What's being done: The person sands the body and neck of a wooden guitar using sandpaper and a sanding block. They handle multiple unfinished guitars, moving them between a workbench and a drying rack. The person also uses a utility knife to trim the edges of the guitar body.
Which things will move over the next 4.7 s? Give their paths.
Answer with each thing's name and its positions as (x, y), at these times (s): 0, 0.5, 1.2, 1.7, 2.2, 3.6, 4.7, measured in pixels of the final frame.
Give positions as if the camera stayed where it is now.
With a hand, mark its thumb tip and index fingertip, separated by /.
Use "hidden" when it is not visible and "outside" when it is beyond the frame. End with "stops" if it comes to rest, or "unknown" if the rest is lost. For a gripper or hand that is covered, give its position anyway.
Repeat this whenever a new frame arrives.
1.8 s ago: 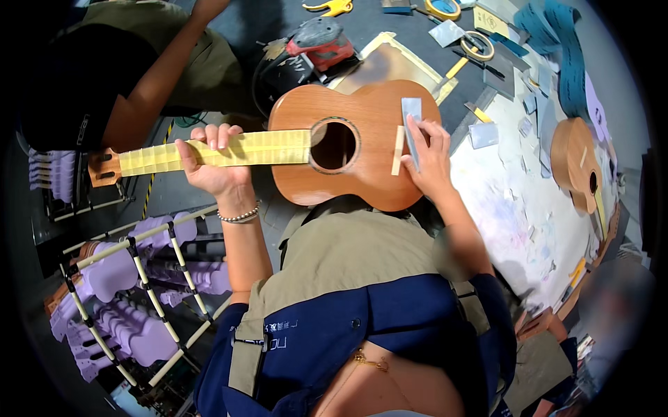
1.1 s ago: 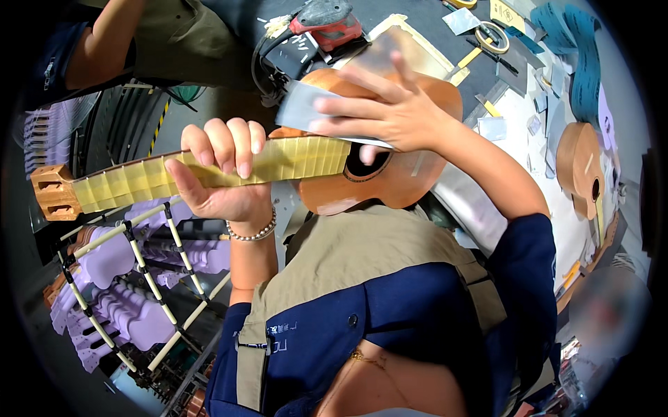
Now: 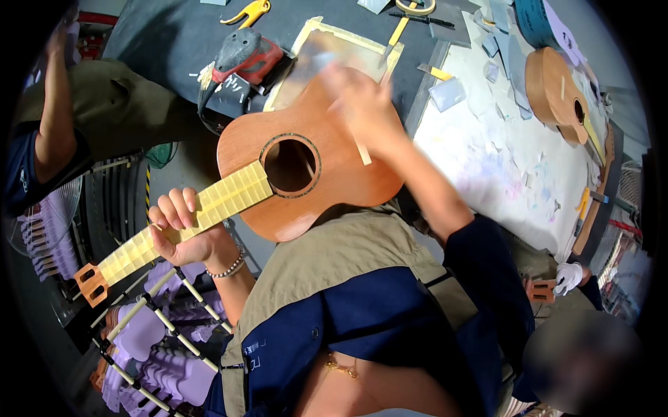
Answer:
wooden guitar with yellow-taped fretboard: (282, 170) (278, 175) (276, 171) (274, 169) (283, 169) (267, 178) (283, 161)
folded blue-grey sandpaper: (332, 71) (372, 84) (372, 161) (396, 116) (344, 163) (285, 208) (386, 161)
left hand: (149, 231)/(165, 230) (151, 232)/(166, 231) (153, 224)/(167, 226) (150, 219)/(164, 221) (149, 213)/(165, 216) (153, 214)/(167, 212) (142, 205)/(158, 207)
right hand: (334, 101)/(333, 68) (366, 104)/(368, 75) (354, 204)/(366, 164) (386, 142)/(394, 111) (321, 208)/(338, 163) (313, 198)/(284, 209) (374, 197)/(384, 158)

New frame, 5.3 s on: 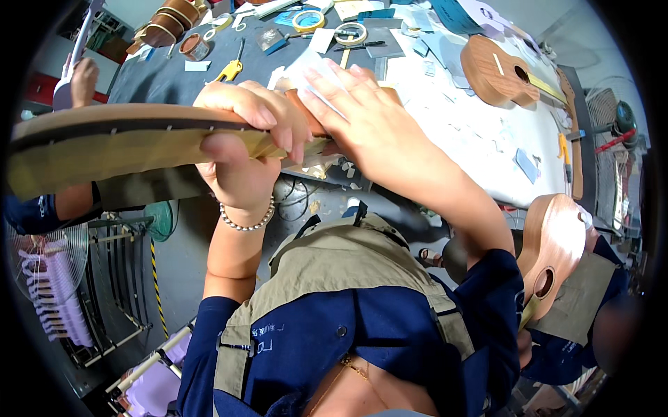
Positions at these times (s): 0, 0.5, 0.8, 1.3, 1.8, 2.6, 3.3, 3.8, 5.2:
wooden guitar with yellow-taped fretboard: (303, 130) (271, 133) (268, 142) (262, 138) (263, 132) (251, 174) (249, 200) (256, 208) (280, 96)
folded blue-grey sandpaper: (318, 83) (315, 94) (394, 109) (284, 99) (398, 111) (358, 99) (263, 134) (348, 149) (292, 39)
left hand: (180, 166)/(258, 118) (166, 197)/(223, 153) (148, 238)/(191, 200) (164, 214)/(210, 181) (231, 181)/(236, 184) (162, 229)/(174, 228) (212, 211)/(219, 198) (227, 220)/(230, 209) (264, 35)/(247, 30)
right hand: (345, 137)/(317, 97) (330, 143)/(310, 84) (389, 151)/(390, 95) (309, 161)/(269, 110) (375, 158)/(394, 99) (343, 159)/(343, 106) (281, 180)/(274, 135) (344, 137)/(329, 136) (292, 111)/(293, 42)

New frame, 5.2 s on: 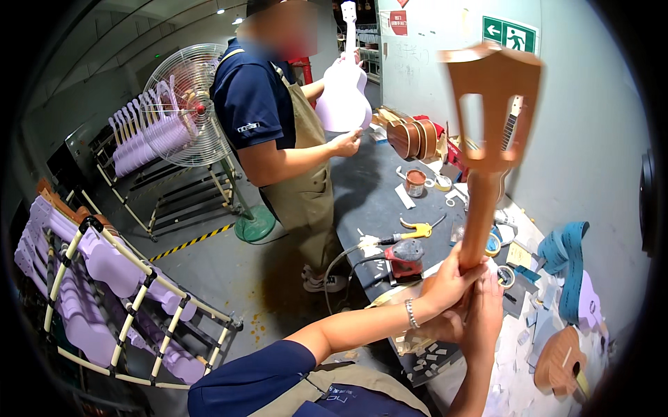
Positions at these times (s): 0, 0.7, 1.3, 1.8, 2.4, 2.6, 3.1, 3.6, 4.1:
wooden guitar with yellow-taped fretboard: (454, 302) (440, 296) (442, 307) (407, 308) (372, 313) (379, 322) (385, 327) (380, 321) (378, 324)
folded blue-grey sandpaper: (487, 276) (469, 298) (478, 304) (452, 306) (466, 321) (437, 318) (419, 287) (422, 294) (375, 305)
left hand: (481, 263)/(475, 247) (442, 271)/(441, 268) (433, 274)/(427, 270) (381, 270)/(373, 277) (315, 275)/(322, 278) (342, 297)/(340, 287) (349, 307)/(353, 298) (342, 302)/(345, 298) (349, 307)/(350, 303)
right hand: (448, 314)/(486, 278) (442, 313)/(478, 284) (461, 329)/(474, 298) (448, 330)/(458, 298) (459, 324)/(462, 310) (412, 336)/(430, 313) (378, 317)/(400, 285) (414, 313)/(429, 290) (375, 332)/(390, 302)

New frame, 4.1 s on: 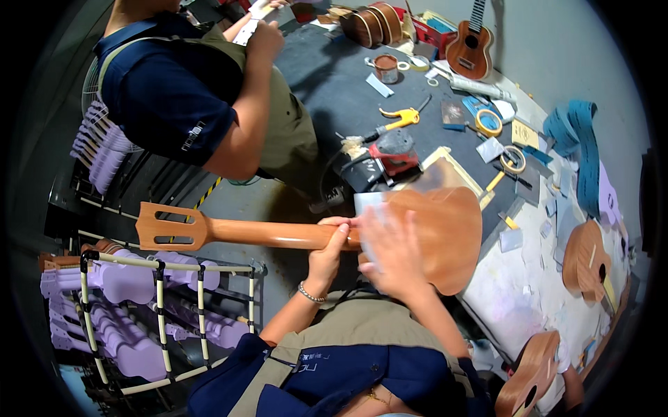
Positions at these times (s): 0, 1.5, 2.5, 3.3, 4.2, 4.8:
wooden guitar with yellow-taped fretboard: (381, 240) (385, 232) (391, 230) (393, 241) (389, 239) (391, 232)
folded blue-grey sandpaper: (371, 219) (468, 259) (471, 207) (430, 215) (415, 235) (441, 207)
left hand: (342, 228)/(343, 222) (326, 215)/(328, 210) (332, 218)/(334, 211) (341, 224)/(343, 216) (342, 221)/(345, 214) (336, 218)/(339, 214)
right hand: (378, 251)/(386, 211) (445, 281)/(462, 258) (448, 221)/(459, 198) (413, 247)/(426, 211) (411, 261)/(420, 228) (424, 239)/(436, 210)

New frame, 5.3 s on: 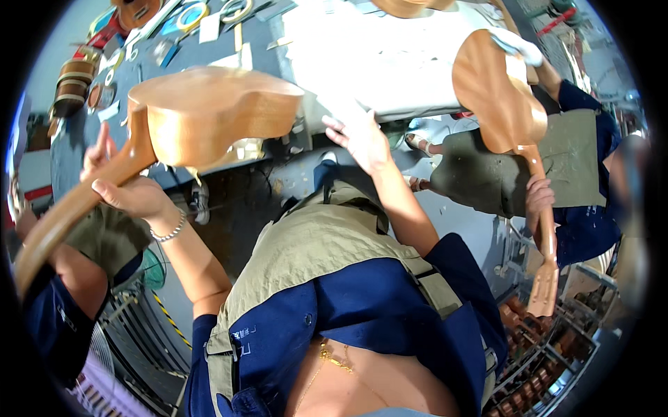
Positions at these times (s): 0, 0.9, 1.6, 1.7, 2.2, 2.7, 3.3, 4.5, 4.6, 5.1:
wooden guitar with yellow-taped fretboard: (183, 120) (245, 88) (261, 85) (266, 80) (274, 79) (271, 79) (271, 80) (272, 111) (272, 102) (273, 103)
folded blue-grey sandpaper: (336, 104) (368, 67) (304, 73) (309, 78) (377, 69) (413, 55) (403, 52) (425, 56) (399, 57) (440, 52)
left hand: (97, 175)/(102, 152) (321, 84)/(327, 64) (267, 95)/(258, 51) (265, 92)/(258, 52) (263, 100)/(255, 49) (260, 101)/(250, 50) (261, 101)/(248, 52) (285, 132)/(292, 95) stops
right hand: (372, 110)/(343, 100) (364, 103)/(369, 74) (304, 112)/(304, 76) (306, 115)/(306, 78) (354, 96)/(364, 68) (402, 73)/(407, 50) (401, 63)/(403, 47) (399, 74)/(416, 56) (385, 81)/(399, 58) (416, 69)/(428, 49)

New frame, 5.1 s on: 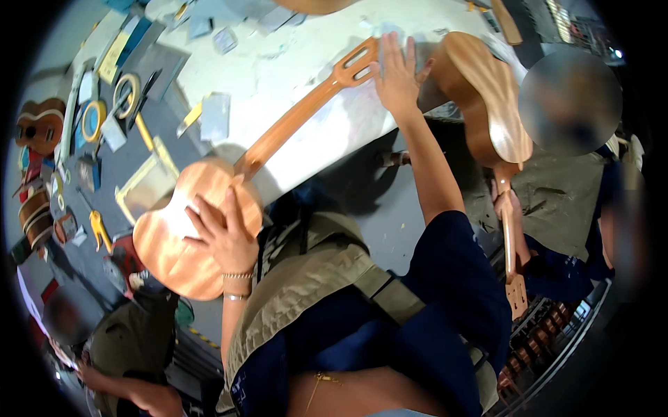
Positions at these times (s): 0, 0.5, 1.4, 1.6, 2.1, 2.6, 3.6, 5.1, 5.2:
wooden guitar with yellow-taped fretboard: (212, 203) (214, 204) (206, 205) (211, 205) (214, 198) (218, 200) (220, 186) (205, 245) (207, 248)
folded blue-grey sandpaper: (390, 44) (336, 74) (250, 159) (239, 149) (350, 65) (268, 135) (412, 77) (457, 48) (459, 47)
left hand: (236, 226)/(230, 190) (220, 201)/(193, 168) (220, 209)/(179, 170) (229, 213)/(186, 175) (223, 215)/(182, 173) (227, 220)/(186, 181) (302, 122)/(281, 99) (232, 148)/(233, 113) (235, 148)/(234, 112)
right hand: (363, 75)/(374, 45) (318, 116)/(315, 85) (263, 196)/(244, 168) (254, 185)/(235, 155) (325, 104)/(328, 71) (297, 138)/(294, 103) (416, 93)/(415, 76) (462, 73)/(453, 51) (454, 71)/(451, 53)

